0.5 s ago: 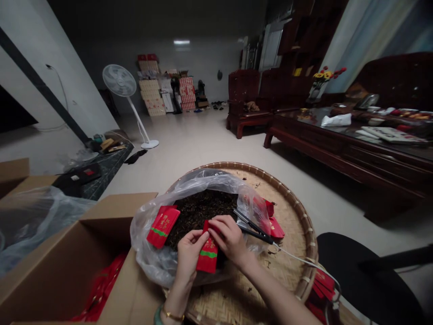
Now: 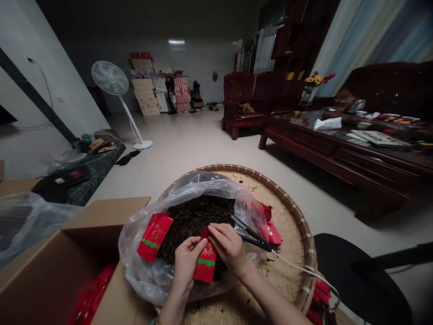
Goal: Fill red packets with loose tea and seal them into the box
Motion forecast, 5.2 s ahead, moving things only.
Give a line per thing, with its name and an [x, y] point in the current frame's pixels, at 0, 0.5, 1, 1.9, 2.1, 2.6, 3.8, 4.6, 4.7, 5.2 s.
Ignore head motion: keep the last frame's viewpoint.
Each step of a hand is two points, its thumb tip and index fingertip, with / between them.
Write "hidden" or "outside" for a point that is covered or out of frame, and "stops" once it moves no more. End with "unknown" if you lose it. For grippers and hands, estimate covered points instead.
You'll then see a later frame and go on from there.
red tea packet with green stripe: [206, 256] [204, 256] [205, 235] [206, 238] [204, 243] [204, 241] [188, 236] stops
left hand: [208, 240]/[204, 240] [207, 240]/[203, 241] [200, 241]/[201, 235] [197, 238]/[203, 235] [197, 239]/[203, 236] [198, 246]/[194, 229] [190, 239]/[186, 225] stops
right hand: [213, 238]/[207, 226] [212, 236]/[207, 230] [214, 232]/[210, 233] [205, 244]/[200, 240] [206, 237]/[200, 243] [208, 234]/[198, 246] [206, 248]/[199, 223] [207, 234]/[201, 230] [207, 230]/[203, 225] [214, 213]/[209, 215]

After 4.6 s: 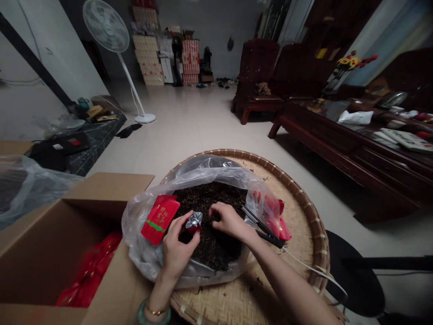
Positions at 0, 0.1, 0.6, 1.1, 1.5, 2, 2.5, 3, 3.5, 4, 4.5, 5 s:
red tea packet with green stripe: [194, 224] [194, 224] [196, 225] [198, 225] [203, 226] [190, 225] [190, 224] [196, 226] [201, 225] [205, 226] [206, 228] [203, 234]
handful of loose dark tea leaves: [216, 217] [220, 213] [220, 216] [224, 214] [228, 214] [224, 216] [220, 218] [225, 213] [226, 212] [219, 213] [214, 210] [210, 216]
left hand: [195, 228]/[192, 213] [195, 228]/[192, 213] [198, 229]/[194, 214] [200, 230]/[197, 215] [203, 230]/[200, 214] [194, 228]/[185, 210] [194, 229]/[185, 211] [200, 230]/[190, 211] [202, 231]/[204, 220] [204, 229]/[209, 215] [203, 229]/[209, 228] [202, 228]/[207, 227]
right hand: [216, 224]/[210, 219] [217, 220]/[212, 214] [226, 203]/[221, 205] [227, 203]/[222, 200] [227, 204]/[225, 200] [201, 234]/[200, 222] [216, 211]/[212, 205] [226, 201]/[218, 198] [233, 223]/[223, 200] [226, 224]/[212, 205] [222, 216]/[206, 203] [219, 220]/[200, 209]

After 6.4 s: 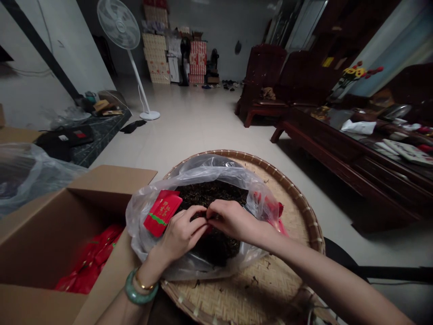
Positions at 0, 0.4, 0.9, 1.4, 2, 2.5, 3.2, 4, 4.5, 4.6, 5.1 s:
red tea packet with green stripe: [208, 223] [208, 230] [207, 234] [209, 233] [218, 234] [216, 243] [218, 238] [215, 240] [214, 243] [213, 246] [217, 258]
left hand: [203, 224]/[207, 223] [205, 228]/[210, 228] [199, 228]/[203, 227] [204, 240]/[208, 214] [211, 243]/[215, 239] [201, 236]/[209, 237] [212, 224]/[211, 218] [218, 228]/[215, 232] [223, 234]/[221, 226] [224, 238]/[222, 232] [232, 256]/[226, 250]
right hand: [210, 222]/[207, 220] [211, 233]/[209, 224] [217, 239]/[218, 239] [220, 231]/[216, 231] [214, 220]/[219, 227] [231, 284]/[221, 222] [220, 224]/[225, 231] [218, 230]/[219, 227] [218, 228]/[218, 233] [219, 229]/[219, 233] [215, 235]/[216, 234]

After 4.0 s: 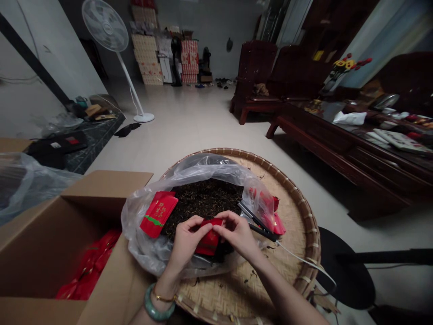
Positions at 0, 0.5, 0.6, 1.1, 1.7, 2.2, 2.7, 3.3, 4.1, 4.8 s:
red tea packet with green stripe: [210, 237] [209, 240] [209, 243] [213, 254] [212, 244] [210, 239] [214, 247] [219, 248] [217, 245] [211, 232]
black corded heat sealer: [258, 225] [258, 225] [258, 225] [258, 225] [255, 219] [253, 215] [231, 232] [234, 226] [232, 223] [248, 212]
left hand: [213, 225]/[210, 229] [217, 230]/[216, 223] [219, 234]/[217, 229] [227, 251]/[222, 246] [226, 248]/[220, 239] [224, 244]/[219, 234] [228, 253]/[226, 245] [230, 255]/[227, 251] [229, 249]/[224, 246] [225, 239]/[219, 233]
right hand: [212, 226]/[214, 224] [213, 225]/[214, 230] [213, 226]/[214, 230] [210, 232]/[212, 231] [227, 213]/[225, 212] [243, 222]/[240, 205] [223, 242]/[214, 225] [225, 233]/[218, 224] [225, 231]/[217, 227] [237, 216]/[232, 204]

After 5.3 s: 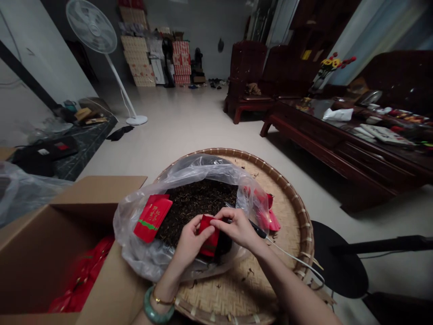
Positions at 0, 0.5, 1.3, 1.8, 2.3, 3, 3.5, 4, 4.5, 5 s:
red tea packet with green stripe: [209, 235] [208, 243] [210, 247] [208, 226] [90, 238] hidden hidden hidden hidden hidden
red tea packet with green stripe: hidden hidden hidden [148, 221] [148, 221] [155, 211] [156, 210] [158, 210] [157, 208] [196, 221]
black corded heat sealer: [256, 228] [256, 228] [256, 228] [256, 228] [256, 228] [256, 228] [256, 228] [247, 224] [243, 203] [246, 208]
left hand: [216, 228]/[214, 223] [203, 217]/[209, 220] [203, 220]/[206, 227] [191, 214]/[198, 215] [183, 221]/[182, 209] [160, 214]/[161, 211] [159, 218]/[160, 211] [158, 219]/[153, 200] [157, 212]/[154, 200] [197, 223]/[195, 208]
right hand: [210, 221]/[212, 227] [214, 218]/[212, 225] [211, 220]/[215, 229] [210, 237]/[211, 225] [169, 254]/[164, 222] [209, 221]/[205, 218] [210, 222]/[207, 219] [226, 221]/[224, 205] [237, 206]/[234, 191] [204, 213]/[196, 208]

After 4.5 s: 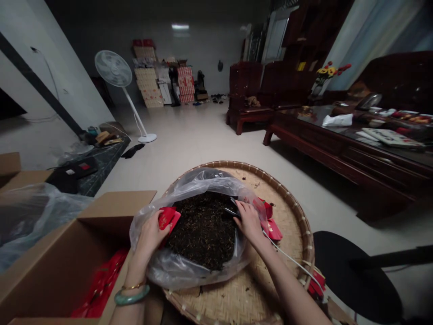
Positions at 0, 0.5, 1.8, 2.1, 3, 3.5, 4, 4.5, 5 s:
red tea packet with green stripe: [166, 218] [199, 230] [215, 242] [207, 238] [211, 236] [206, 225] [206, 231] [208, 224] [211, 238]
left hand: [166, 223]/[164, 211] [200, 232]/[199, 218] [212, 234]/[217, 230] [208, 231]/[211, 229] [210, 231]/[210, 227] [193, 218]/[190, 211] [198, 222]/[197, 216] [198, 221]/[195, 212] [213, 232]/[218, 230]
right hand: [238, 216]/[234, 201] [206, 223]/[199, 218] [217, 221]/[211, 216] [215, 221]/[211, 216] [220, 221]/[216, 220] [215, 228]/[216, 221] [211, 235]/[211, 225] [222, 224]/[223, 217] [221, 224]/[216, 213]

